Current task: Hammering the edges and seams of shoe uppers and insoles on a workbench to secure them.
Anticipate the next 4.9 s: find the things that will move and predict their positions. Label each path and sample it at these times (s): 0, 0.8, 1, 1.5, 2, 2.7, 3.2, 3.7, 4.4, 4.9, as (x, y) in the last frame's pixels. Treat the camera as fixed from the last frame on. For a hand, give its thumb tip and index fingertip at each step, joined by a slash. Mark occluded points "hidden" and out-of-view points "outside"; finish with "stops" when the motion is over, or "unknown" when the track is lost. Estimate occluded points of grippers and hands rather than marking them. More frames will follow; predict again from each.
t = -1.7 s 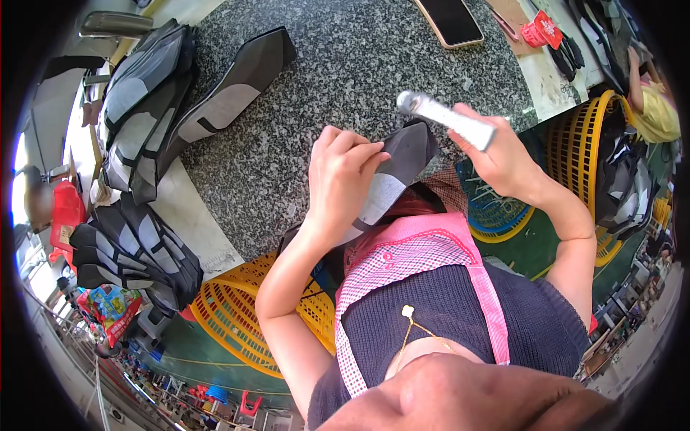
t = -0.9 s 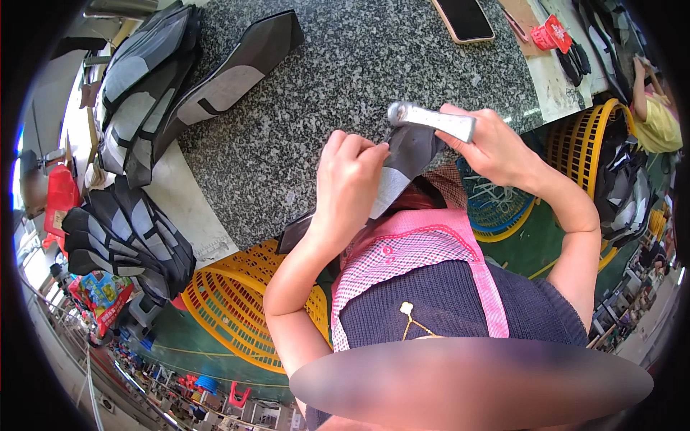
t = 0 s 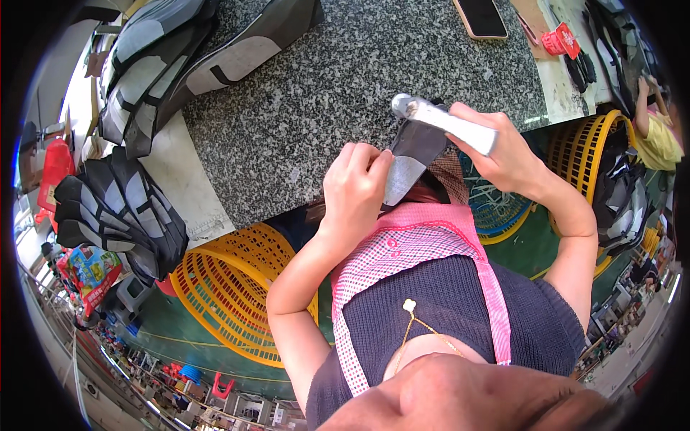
metal hammer with wooden handle: (444, 123) (468, 93) (453, 121) (452, 110) (436, 147) (442, 149) (428, 100) (426, 114) (409, 132) (409, 158)
black and grey shoe upper: (397, 178) (411, 150) (412, 153) (404, 159) (408, 160) (403, 166) (419, 118) (412, 125) (407, 121) (418, 120)
left hand: (385, 167)/(387, 156) (394, 135)/(397, 123) (390, 141)/(399, 124) (386, 149)/(385, 140) (383, 155)/(383, 144) (371, 181)/(372, 168) (382, 133)/(380, 126) (373, 156)/(372, 145) (361, 171)/(359, 164) (363, 158)/(362, 151)
right hand: (451, 144)/(455, 134) (473, 106)/(470, 103) (467, 127)/(469, 122) (464, 123)/(465, 122) (445, 155)/(442, 140) (437, 172)/(435, 159) (435, 121)/(438, 112) (434, 129)/(441, 123) (424, 152)/(426, 144) (425, 161)/(426, 149)

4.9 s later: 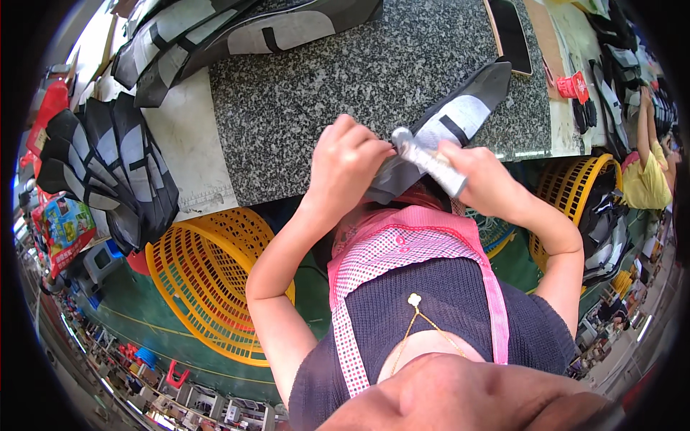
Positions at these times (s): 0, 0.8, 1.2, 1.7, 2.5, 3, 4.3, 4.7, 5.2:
metal hammer with wooden handle: (429, 163) (423, 162) (426, 157) (431, 162) (421, 135) (522, 73) (472, 142) (480, 132) (462, 143)
black and grey shoe upper: (444, 129) (436, 130) (435, 130) (432, 133) (429, 126) (63, 200) (89, 157) stops
black and grey shoe upper: (278, 32) (278, 32) (278, 32) (278, 32) (278, 32) (278, 32) (390, 165) (382, 170) (383, 173)
left hand: (385, 156)/(386, 148) (370, 165)/(365, 157) (374, 171)/(368, 167) (377, 176)/(374, 166) (406, 183)/(409, 162) (121, 218)/(106, 206) (417, 140)/(421, 118) (420, 128)/(424, 120) (416, 131)/(415, 123)
right hand: (444, 168)/(447, 157) (437, 176)/(438, 166) (439, 172)/(437, 161) (433, 174)/(434, 167) (429, 152)/(428, 153) (528, 80)/(506, 88) (474, 156)/(467, 148) (484, 147)/(478, 145) (473, 151)/(475, 146)

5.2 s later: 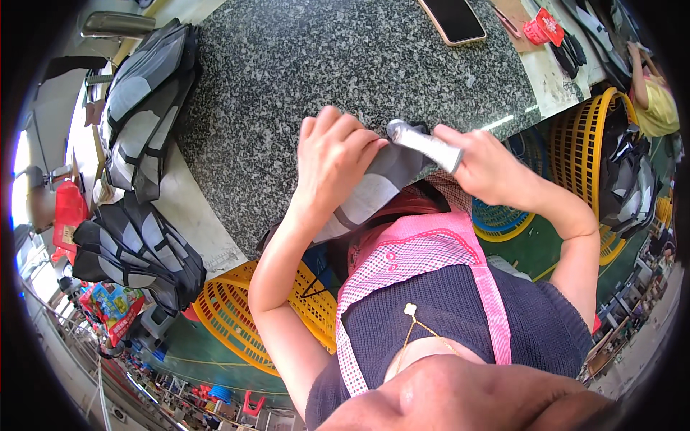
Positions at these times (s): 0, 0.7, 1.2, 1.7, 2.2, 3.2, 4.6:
metal hammer with wooden handle: (426, 145) (416, 148) (417, 145) (415, 155) (432, 111) (433, 138) (419, 129)
black and grey shoe upper: (361, 198) (365, 200) (374, 201) (376, 203) (395, 164) (390, 183) (401, 133)
left hand: (378, 148)/(374, 141) (374, 162)/(374, 154) (371, 176)/(368, 174) (360, 198)/(365, 183) (385, 144)/(380, 138) (369, 182)/(372, 167) (376, 158)/(373, 149)
right hand: (438, 152)/(443, 143) (432, 155)/(434, 145) (430, 159)/(431, 147) (421, 174)/(425, 161) (436, 127)/(435, 118) (429, 161)/(432, 152) (425, 147)/(425, 131)

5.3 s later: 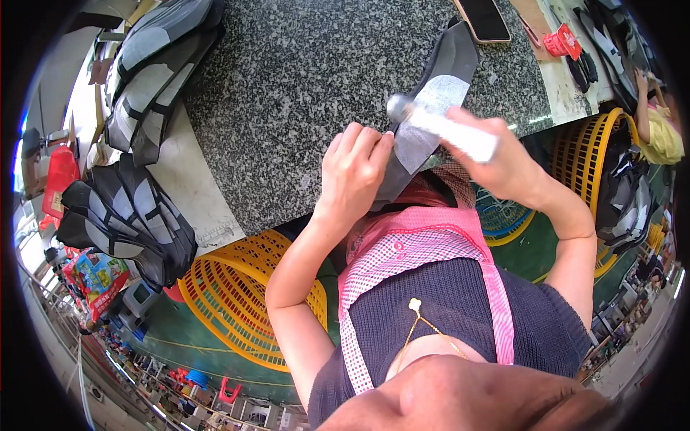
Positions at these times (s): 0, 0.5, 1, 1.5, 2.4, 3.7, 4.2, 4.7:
metal hammer with wooden handle: (443, 128) (424, 137) (425, 139) (427, 133) (429, 133) (416, 149) (421, 138) (399, 170)
left hand: (386, 153)/(390, 136) (373, 173)/(362, 170) (369, 167)/(362, 171) (373, 169)/(369, 164) (349, 159)/(343, 153) (365, 169)/(367, 156) (359, 177)/(360, 169) (361, 183)/(356, 174)
right hand: (446, 145)/(450, 132) (436, 149)/(445, 140) (440, 153)/(442, 141) (435, 148)/(437, 137) (435, 151)/(438, 137) (433, 160)/(435, 150) (432, 159)/(435, 148) (420, 176)/(418, 166)

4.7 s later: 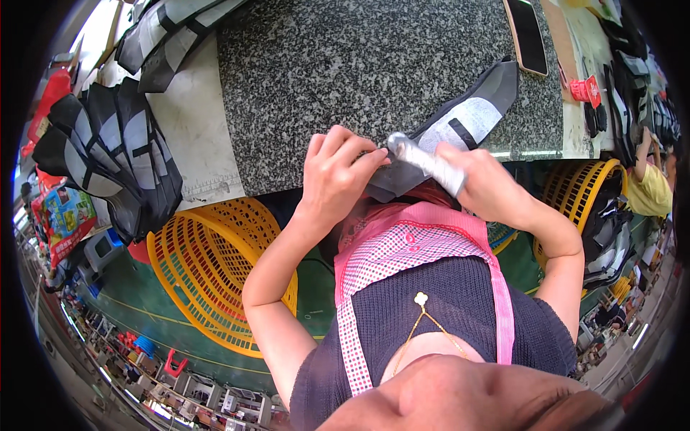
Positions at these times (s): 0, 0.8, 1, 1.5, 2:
metal hammer with wooden handle: (426, 162) (426, 156) (418, 163) (454, 111) (548, 67)
black and grey shoe upper: (453, 129) (452, 130) (455, 128) (453, 130) (93, 178)
left hand: (383, 166)/(381, 156) (376, 177)/(377, 163) (385, 183)/(388, 165) (418, 167)/(429, 146) (127, 200)/(107, 188)
right hand: (445, 172)/(445, 161) (437, 176)/(436, 159) (433, 174)/(434, 158) (458, 131)/(445, 125) (557, 73)/(537, 83)

